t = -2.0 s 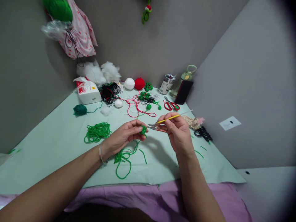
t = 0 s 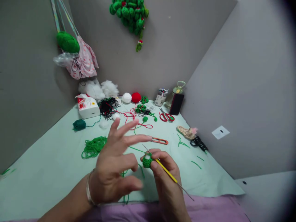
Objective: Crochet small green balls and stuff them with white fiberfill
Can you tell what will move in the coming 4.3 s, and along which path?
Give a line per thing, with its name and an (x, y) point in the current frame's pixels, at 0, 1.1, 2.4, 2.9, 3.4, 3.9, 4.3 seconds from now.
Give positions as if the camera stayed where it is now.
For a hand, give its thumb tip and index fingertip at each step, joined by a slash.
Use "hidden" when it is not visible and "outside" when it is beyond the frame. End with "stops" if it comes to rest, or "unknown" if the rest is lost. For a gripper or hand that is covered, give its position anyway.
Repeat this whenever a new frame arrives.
small green crochet ball: (147, 160) (144, 164) (142, 169) (142, 169) (139, 168) (144, 169) (144, 170)
yellow-handled crochet hook: (166, 171) (168, 180) (177, 161) (177, 165) (177, 188) (180, 183) (175, 169)
right hand: (150, 160)/(152, 158) (152, 164)/(149, 160) (162, 162)/(156, 164) (164, 166)/(159, 167) (153, 175)/(145, 175) (158, 173)/(153, 169) (161, 166)/(154, 167)

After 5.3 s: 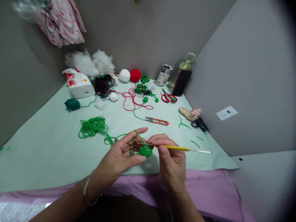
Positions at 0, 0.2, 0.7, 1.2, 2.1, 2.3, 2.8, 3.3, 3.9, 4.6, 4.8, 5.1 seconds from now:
small green crochet ball: (145, 151) (144, 151) (145, 152) (144, 150) (139, 150) (141, 147) (141, 149) (138, 149) (137, 144) (141, 151) (139, 153) (138, 154)
yellow-handled crochet hook: (176, 148) (177, 148) (174, 138) (177, 137) (174, 166) (164, 190) (182, 159) (171, 142) (173, 156) (171, 140) (173, 138) (174, 144)
left hand: (148, 157)/(147, 129) (146, 156)/(145, 128) (144, 153)/(148, 130) (147, 154)/(148, 129) (145, 152)/(146, 132) (146, 149)/(140, 129) (144, 151)/(142, 127) (139, 151)/(142, 128) (138, 142)/(144, 131) (146, 158)/(146, 130) (143, 158)/(148, 132) (139, 157)/(147, 135)
right hand: (161, 144)/(154, 145) (160, 144)/(154, 144) (168, 137)/(161, 142) (165, 137)/(159, 142) (152, 155)/(142, 152) (146, 156)/(137, 152) (160, 151)/(154, 148) (163, 140)/(157, 144) (155, 147)/(148, 143) (162, 140)/(156, 143) (162, 141)/(155, 145) (158, 147)/(151, 152)

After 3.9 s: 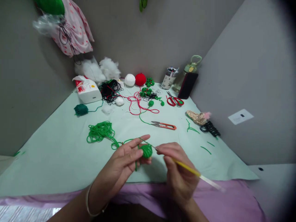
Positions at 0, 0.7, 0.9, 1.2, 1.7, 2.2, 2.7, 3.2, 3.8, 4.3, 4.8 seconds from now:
small green crochet ball: (146, 151) (150, 159) (148, 161) (147, 162) (147, 154) (147, 159) (149, 160) (149, 160) (148, 159) (150, 161) (152, 162)
yellow-handled crochet hook: (185, 166) (183, 148) (185, 147) (186, 153) (165, 200) (198, 178) (169, 195) (194, 159) (194, 159) (190, 160) (191, 158)
left hand: (147, 150)/(152, 137) (155, 167)/(155, 136) (152, 167)/(156, 139) (147, 165)/(156, 141) (150, 154)/(146, 134) (152, 159)/(151, 136) (154, 163)/(153, 139) (149, 159)/(150, 140) (148, 155)/(150, 153) (149, 156)/(154, 155) (155, 166)/(149, 131)
right hand: (164, 155)/(158, 151) (173, 148)/(166, 152) (173, 149)/(166, 153) (169, 156)/(161, 161) (151, 163)/(141, 165) (168, 166)/(161, 163) (155, 162)/(152, 157) (179, 156)/(171, 155) (175, 155)/(169, 156) (172, 156)/(166, 157) (176, 157)/(169, 159)

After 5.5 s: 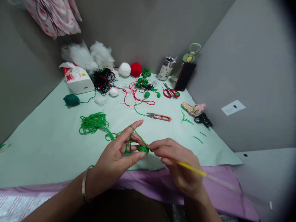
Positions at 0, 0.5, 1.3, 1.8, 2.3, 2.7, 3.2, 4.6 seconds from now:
yellow-handled crochet hook: (190, 168) (169, 193) (183, 165) (179, 148) (183, 142) (184, 147) (162, 196) (184, 162)
left hand: (148, 151)/(142, 121) (147, 146)/(149, 131) (147, 144)/(152, 132) (151, 159)/(149, 131) (149, 155)/(148, 133) (145, 153)/(148, 136) (145, 147)/(141, 127) (145, 144)/(150, 132)
right hand: (158, 157)/(149, 157) (148, 162)/(144, 159) (158, 152)/(153, 147) (162, 145)/(155, 145) (168, 144)/(160, 148) (163, 148)/(155, 151) (148, 154)/(140, 155) (163, 152)/(155, 148)

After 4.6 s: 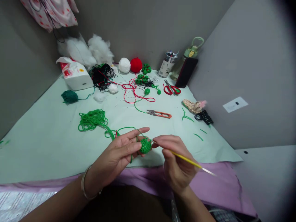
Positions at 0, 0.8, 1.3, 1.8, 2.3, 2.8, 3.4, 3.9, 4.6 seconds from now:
small green crochet ball: (146, 146) (145, 149) (142, 148) (139, 141) (145, 148) (150, 145) (147, 150) (144, 150) (144, 146)
yellow-handled crochet hook: (185, 158) (180, 143) (185, 140) (159, 183) (195, 174) (187, 160) (184, 141) (182, 136) (177, 133)
left hand: (145, 141)/(150, 128) (151, 155)/(149, 127) (147, 151)/(150, 129) (140, 143)/(144, 126) (151, 150)/(151, 125) (151, 148)/(149, 122) (149, 152)/(152, 129) (143, 148)/(151, 128) (151, 152)/(150, 123)
right hand: (163, 149)/(155, 144) (163, 142)/(156, 142) (165, 143)/(157, 145) (147, 152)/(139, 150) (164, 158)/(155, 152) (159, 144)/(154, 142) (169, 140)/(162, 142) (171, 134)/(164, 138) (166, 134)/(159, 138)

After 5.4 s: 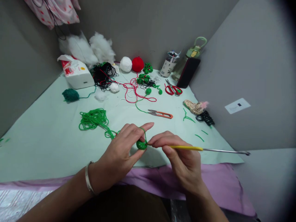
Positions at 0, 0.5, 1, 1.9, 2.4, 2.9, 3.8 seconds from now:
small green crochet ball: (142, 144) (143, 141) (147, 149) (146, 146) (148, 150) (144, 149) (151, 152)
yellow-handled crochet hook: (186, 147) (164, 188) (186, 183) (194, 147) (184, 150) (185, 140) (172, 194)
left hand: (144, 144)/(157, 127) (143, 143)/(149, 121) (153, 150)/(154, 126) (146, 139)/(153, 129) (155, 154)/(151, 127) (154, 155)/(150, 128) (153, 151)/(154, 132)
right hand: (162, 147)/(153, 146) (152, 151)/(142, 152) (158, 156)/(148, 154) (176, 142)/(169, 142) (163, 146)/(156, 144) (170, 142)/(161, 145) (156, 163)/(148, 162)

